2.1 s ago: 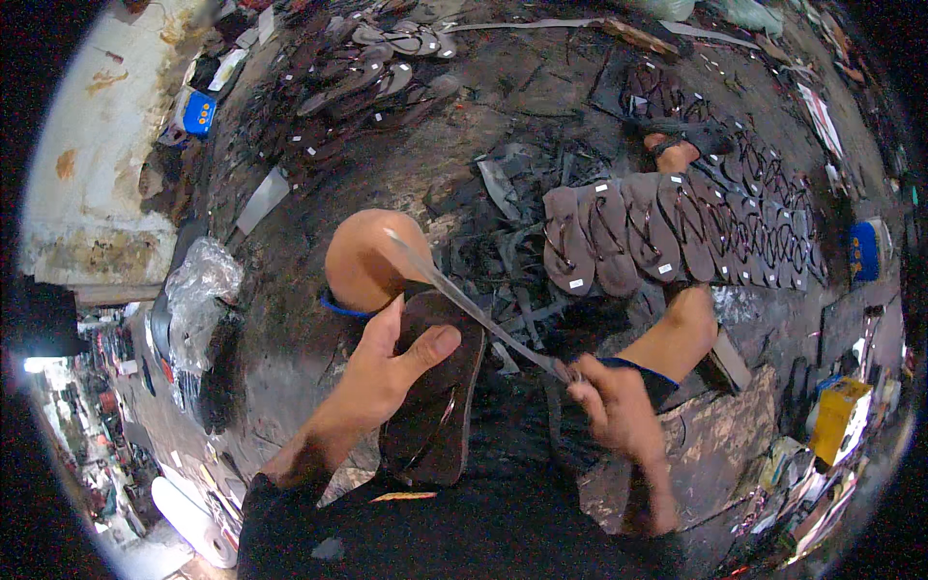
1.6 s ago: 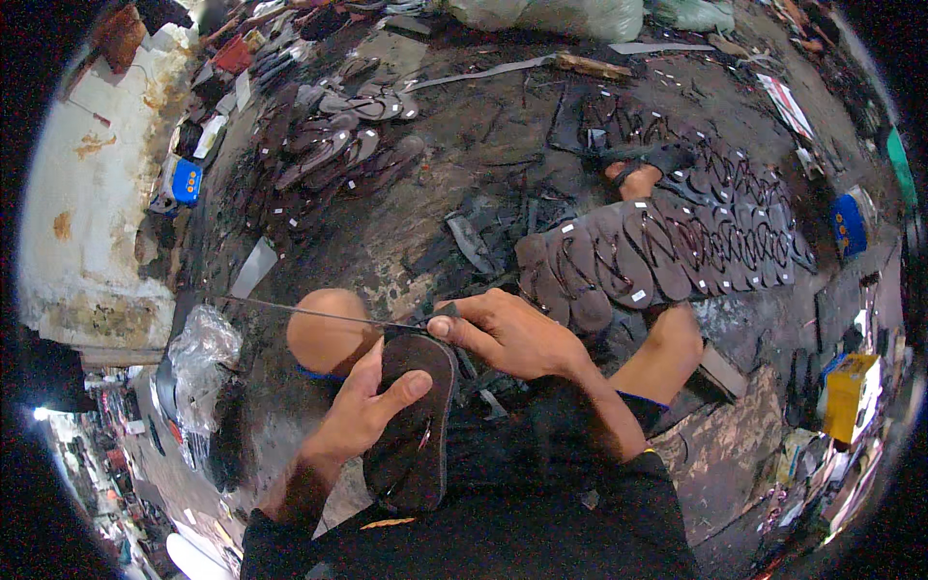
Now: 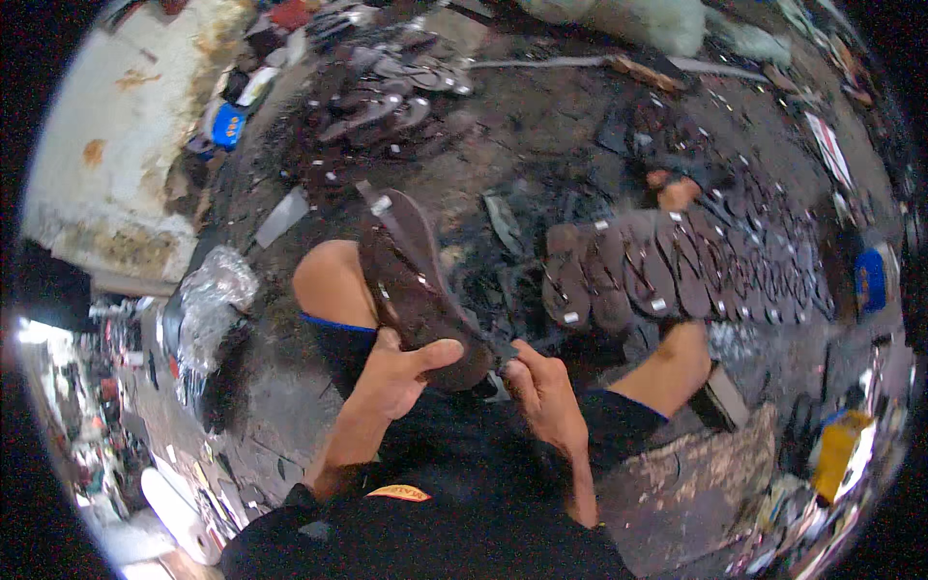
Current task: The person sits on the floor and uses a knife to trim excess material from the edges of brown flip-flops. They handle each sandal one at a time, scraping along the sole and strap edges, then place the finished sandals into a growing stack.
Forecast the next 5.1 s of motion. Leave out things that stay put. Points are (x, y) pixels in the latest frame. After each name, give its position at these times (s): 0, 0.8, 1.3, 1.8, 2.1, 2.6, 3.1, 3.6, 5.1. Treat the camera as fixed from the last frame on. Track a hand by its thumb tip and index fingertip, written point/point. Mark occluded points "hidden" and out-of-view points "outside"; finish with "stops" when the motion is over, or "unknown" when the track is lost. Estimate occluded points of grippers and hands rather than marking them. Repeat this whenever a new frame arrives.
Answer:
long knife: (439, 283) (673, 379) (544, 332) (561, 273) (572, 230) (589, 153) (569, 307) (482, 354) (523, 317)
brown flip-flop: (566, 275) (568, 249) (536, 231) (543, 237) (546, 240) (477, 274) (417, 371) (404, 396) (437, 265)
sheet of joined brown flip-flops: (679, 268) (689, 267) (656, 256) (654, 261) (654, 264) (682, 268) stops
left hand: (453, 344)/(451, 311) (577, 276)/(558, 284) (539, 249)/(532, 268) (545, 263)/(535, 276) (540, 263)/(529, 278) (473, 337)/(468, 329) (424, 275)/(443, 280) (418, 320)/(432, 309) (465, 294)/(466, 268)
right hand: (514, 362)/(515, 369) (639, 395)/(639, 384) (530, 365)/(538, 367) (540, 316)/(548, 295) (530, 308)/(539, 285) (521, 213)/(498, 229) (555, 341)/(552, 316) (526, 432)/(537, 425) (552, 400)/(563, 397)

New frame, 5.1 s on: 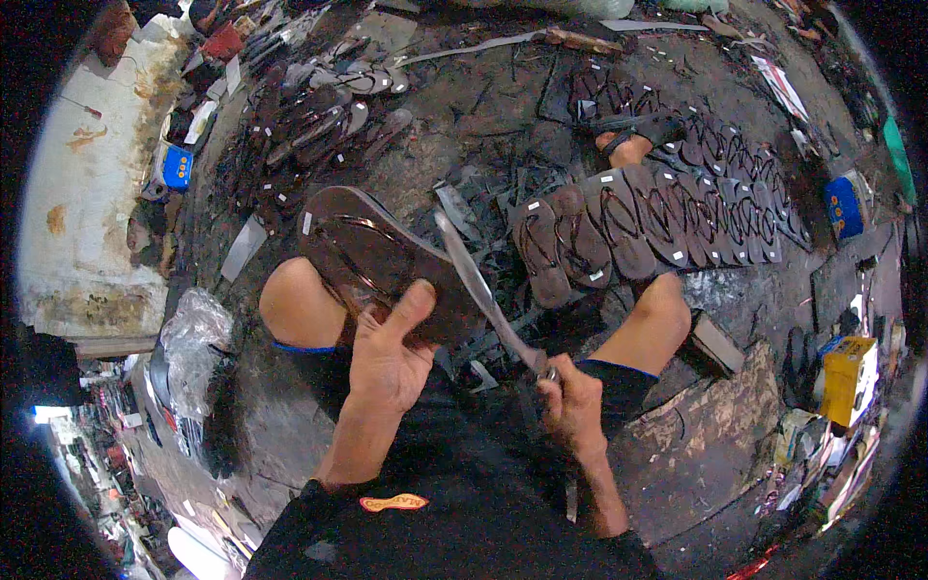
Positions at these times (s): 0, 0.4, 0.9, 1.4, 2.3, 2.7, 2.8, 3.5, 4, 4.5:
long knife: (489, 302) (481, 311) (425, 285) (493, 133) (423, 325) (340, 298) (346, 292) (509, 339) (413, 293) (570, 157)
brown flip-flop: (386, 265) (394, 299) (399, 299) (425, 322) (414, 408) (411, 408) (410, 405) (386, 263) (381, 316) (270, 240)
left hand: (420, 289)/(418, 263) (422, 343)/(414, 310) (379, 313)/(397, 303) (436, 357)/(414, 309) (399, 355)/(407, 342) (408, 343)/(417, 329) (402, 334)/(412, 325) (390, 263)/(399, 249) (413, 337)/(396, 306) (283, 248)/(304, 221)
right hand: (535, 380)/(547, 375) (492, 316)/(496, 322) (471, 364)/(478, 351) (450, 241)/(451, 237) (496, 400)/(508, 392) (448, 313)/(428, 282) (454, 310)/(420, 269) (536, 413)/(535, 404) (507, 362)/(518, 359) (565, 284)/(581, 264)

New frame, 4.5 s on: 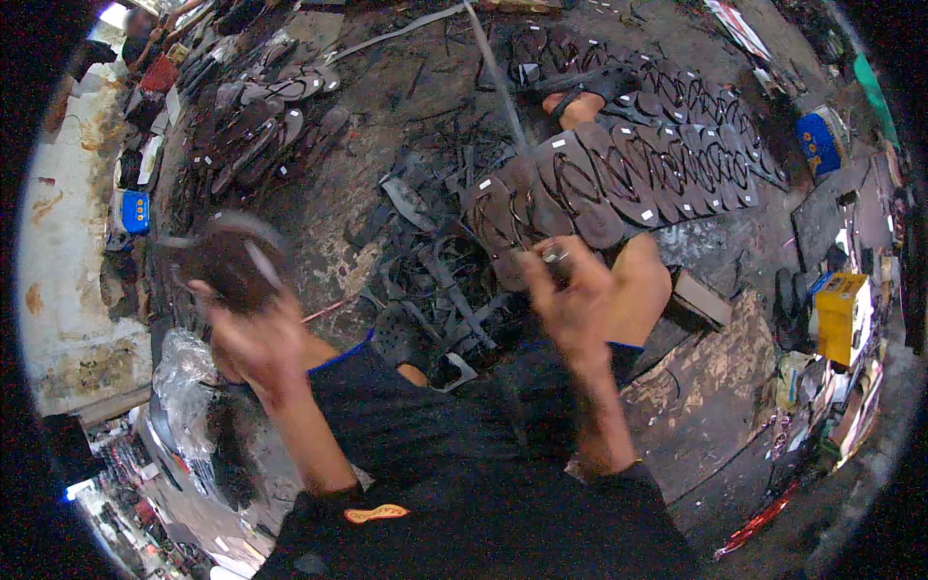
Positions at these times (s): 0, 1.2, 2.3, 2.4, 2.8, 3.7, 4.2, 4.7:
long knife: (513, 128) (483, 282) (438, 157) (428, 155) (424, 188) (414, 321) (390, 324) (281, 300)
brown flip-flop: (232, 265) (225, 238) stops
brown flip-flop: (499, 231) (426, 216) (432, 226) (426, 227) (419, 234) (358, 429) (360, 420) (357, 401)
sheet of joined brown flip-flops: (609, 184) (563, 189) (572, 196) (570, 197) (562, 200) (597, 195) stops
left hand: (232, 283)/(249, 248) (430, 218)/(429, 225) (439, 234)/(444, 237) (438, 234)/(442, 236) (433, 241)/(434, 239) (317, 339)/(333, 314) (343, 359)/(347, 333) (361, 354)/(359, 322)
right hand: (527, 268)/(542, 244) (495, 354)/(502, 367) (470, 272)/(477, 240) (468, 269)/(476, 237) (457, 243)/(469, 230) (503, 419)/(500, 404) (471, 401)/(489, 390) (380, 286)/(407, 296)

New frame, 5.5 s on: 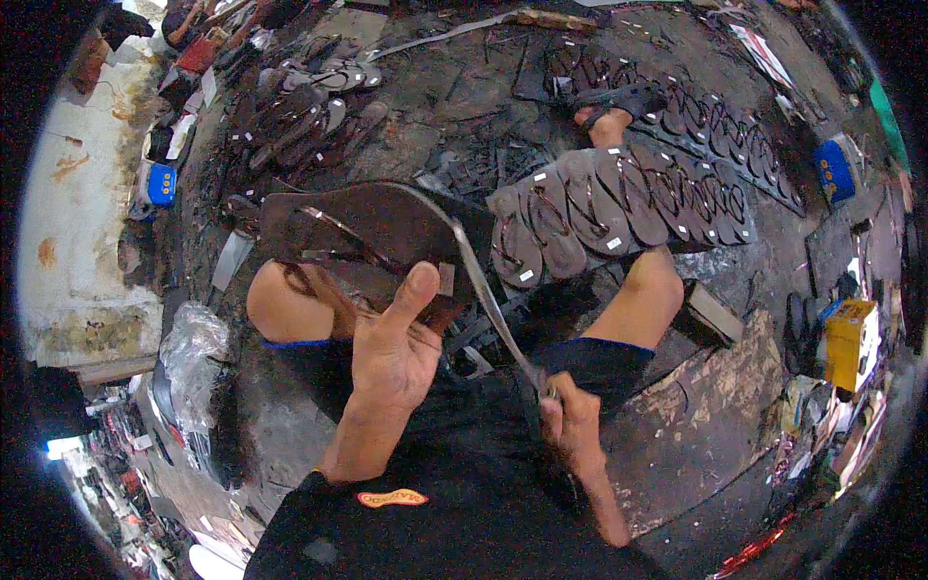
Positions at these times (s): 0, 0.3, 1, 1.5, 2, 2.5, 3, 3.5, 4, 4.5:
long knife: (497, 316) (428, 248) (407, 306) (424, 233) (453, 130) (442, 329) (460, 310) (479, 290) (432, 268) (440, 303)
brown flip-flop: (365, 249) (371, 275) (362, 304) (380, 312) (407, 331) (383, 390) (400, 341) (357, 228) (370, 275) (377, 291)
left hand: (420, 278)/(405, 248) (443, 340)/(415, 292) (389, 355)/(372, 326) (401, 369)/(380, 341) (383, 287)/(371, 251) (378, 326)/(385, 307) (398, 326)/(365, 283) (367, 221)/(384, 205) (408, 308)/(408, 278) (425, 345)/(416, 308)
right hand: (535, 396)/(546, 390) (512, 341)/(528, 334) (486, 382)/(485, 360) (401, 183)/(415, 187) (447, 289)/(447, 256) (517, 398)/(527, 389) (481, 186)/(469, 205) (515, 392)/(518, 377) (520, 355)/(532, 342) (488, 312)/(488, 318)

